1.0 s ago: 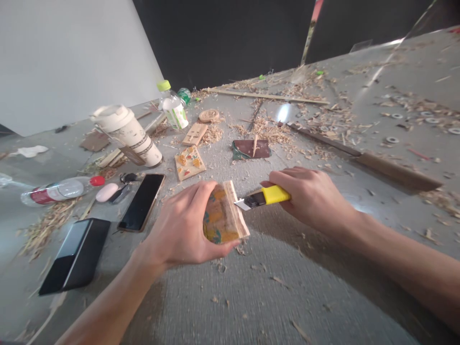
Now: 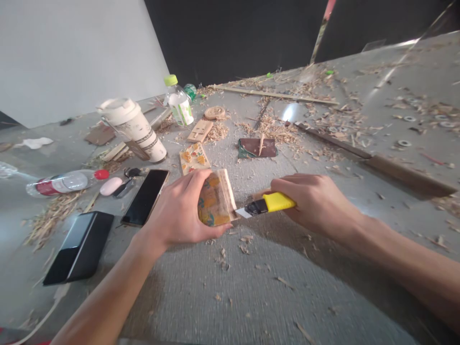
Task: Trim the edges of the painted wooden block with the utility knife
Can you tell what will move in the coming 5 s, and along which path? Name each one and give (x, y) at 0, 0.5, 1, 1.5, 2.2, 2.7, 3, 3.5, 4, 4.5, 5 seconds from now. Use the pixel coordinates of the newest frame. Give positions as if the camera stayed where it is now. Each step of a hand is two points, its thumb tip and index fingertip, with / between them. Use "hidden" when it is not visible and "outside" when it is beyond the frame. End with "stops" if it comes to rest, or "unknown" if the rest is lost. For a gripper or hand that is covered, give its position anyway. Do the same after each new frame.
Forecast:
painted wooden block: (216, 198) (232, 217) (220, 199) (236, 212) (224, 198) (219, 186) (221, 184) (221, 183) (226, 186) (225, 185) (218, 182)
yellow utility knife: (269, 203) (276, 196) (268, 206) (273, 202) (270, 206) (265, 187) (266, 185) (260, 192) (258, 195) (257, 199) (259, 204)
left hand: (228, 222)/(216, 179) (238, 241)/(231, 186) (234, 224)/(222, 177) (248, 241)/(237, 191) (237, 226)/(223, 178) (233, 212)/(217, 172) (235, 208)/(218, 166) (236, 209)/(218, 166) (236, 208)/(222, 168) (239, 210)/(222, 166) (238, 207)/(217, 161)
right hand: (282, 198)/(277, 202) (284, 187)/(281, 193) (286, 198)/(280, 200) (284, 193)/(281, 196) (277, 196)/(273, 200) (279, 192)/(273, 191) (272, 192)/(271, 189) (271, 196)/(268, 196) (269, 198)/(267, 198) (268, 201)/(264, 199) (264, 205)/(265, 202)

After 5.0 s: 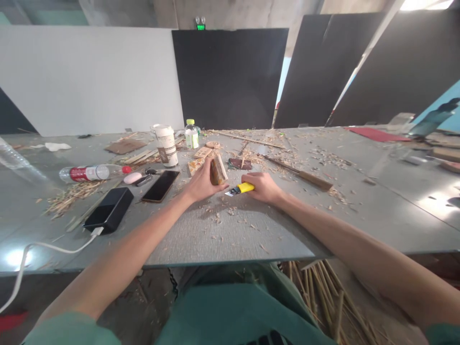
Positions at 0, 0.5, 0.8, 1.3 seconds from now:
painted wooden block: (218, 171) (219, 177) (220, 179) (220, 184)
yellow utility knife: (241, 189) (236, 180) (236, 188) (233, 190)
left hand: (229, 186)/(219, 159) (224, 190)/(222, 165) (224, 192)/(225, 167) (221, 196)/(225, 174)

